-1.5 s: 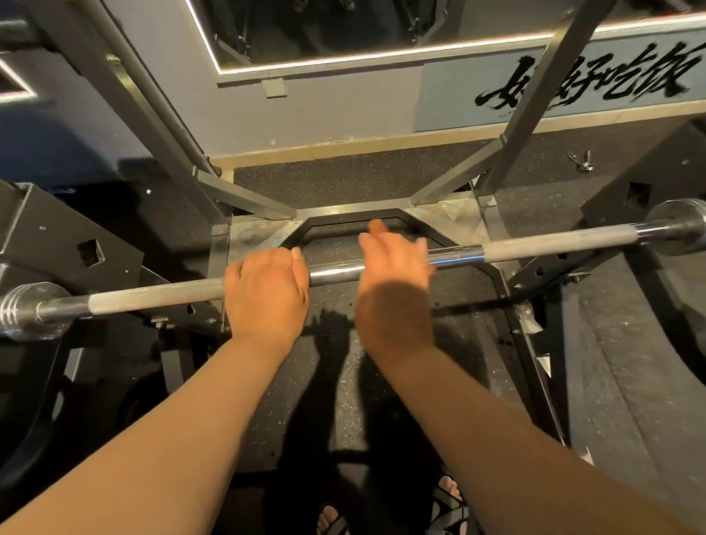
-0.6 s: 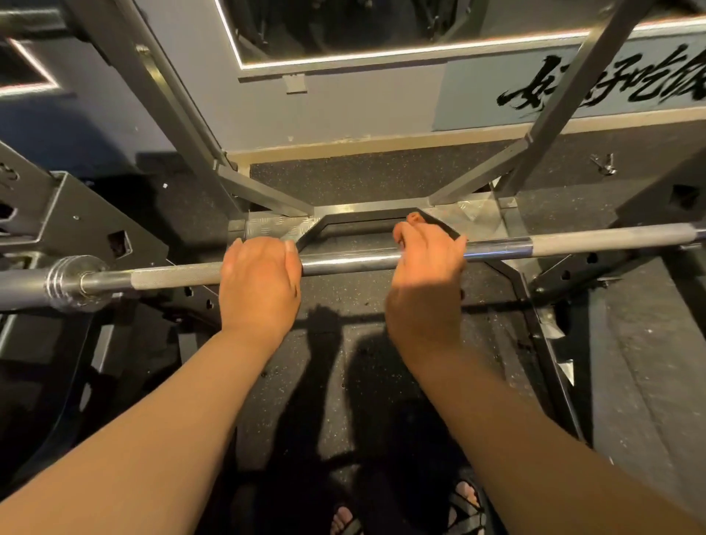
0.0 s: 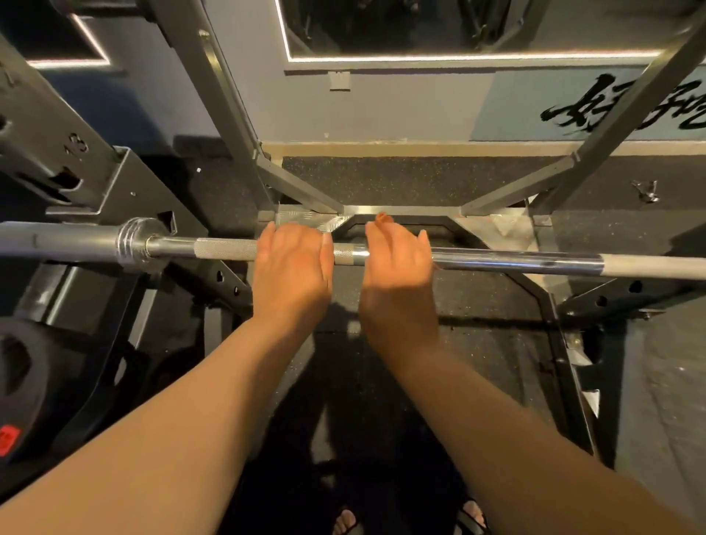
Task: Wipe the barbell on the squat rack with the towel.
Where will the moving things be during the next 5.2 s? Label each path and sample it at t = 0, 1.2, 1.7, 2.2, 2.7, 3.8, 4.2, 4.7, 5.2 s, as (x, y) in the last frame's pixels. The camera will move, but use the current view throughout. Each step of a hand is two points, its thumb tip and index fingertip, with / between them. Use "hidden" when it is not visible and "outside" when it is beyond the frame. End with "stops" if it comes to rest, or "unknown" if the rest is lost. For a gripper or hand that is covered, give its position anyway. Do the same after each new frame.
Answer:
reddish-brown towel: (382, 221) (306, 222) (283, 208) (257, 216) (206, 208) (225, 242) (232, 238) (221, 231) (224, 232)
left hand: (322, 236)/(322, 250) (294, 240)/(282, 207) unknown
right hand: (384, 254)/(380, 230) (329, 258)/(312, 225) (286, 237)/(276, 216) (285, 231)/(278, 200) (313, 233)/(302, 232) (291, 241)/(292, 244) (310, 241)/(303, 246) (317, 234)/(307, 240) (336, 227)/(327, 237)

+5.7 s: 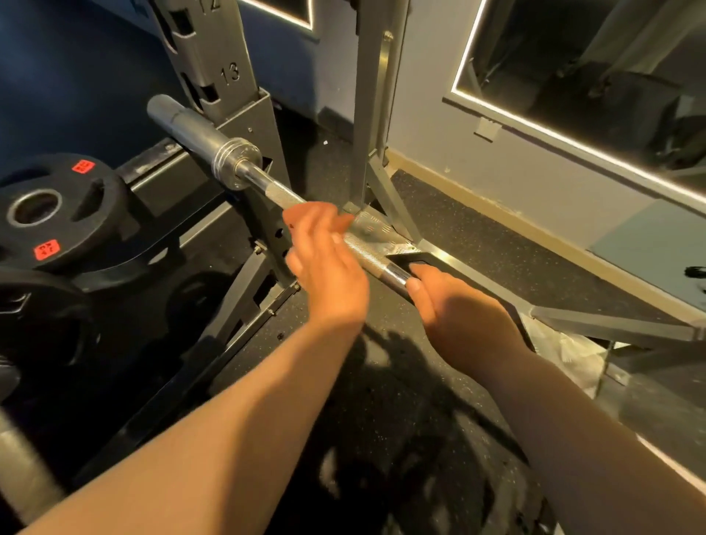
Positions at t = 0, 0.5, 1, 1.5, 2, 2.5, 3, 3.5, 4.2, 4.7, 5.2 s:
reddish-brown towel: (317, 216) (351, 247) (397, 370) hidden hidden hidden hidden hidden hidden hidden hidden
left hand: (333, 240)/(332, 212) (375, 277)/(369, 239) (386, 351)/(405, 307) unknown
right hand: (415, 282)/(411, 271) (449, 309)/(448, 319) (403, 333)/(385, 370) unknown

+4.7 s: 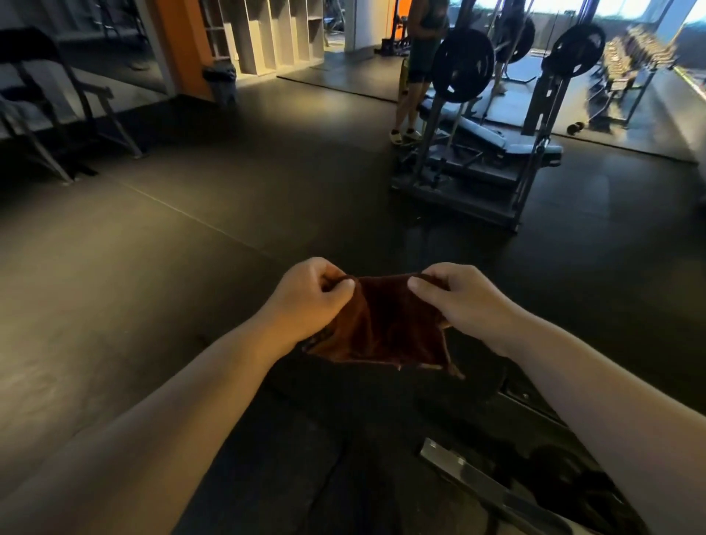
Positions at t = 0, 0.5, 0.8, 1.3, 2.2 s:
reddish-brown towel: (384, 322) (473, 323) (469, 307) (517, 346) (513, 392)
left hand: (353, 279)/(350, 278) (454, 298)/(454, 282) (450, 264)/(447, 269) (488, 352)/(483, 342) (502, 411)/(495, 413)
right hand: (410, 278)/(403, 289) (461, 279)/(446, 272) (499, 320)/(480, 315) (545, 345)/(532, 340) (523, 368)/(521, 364)

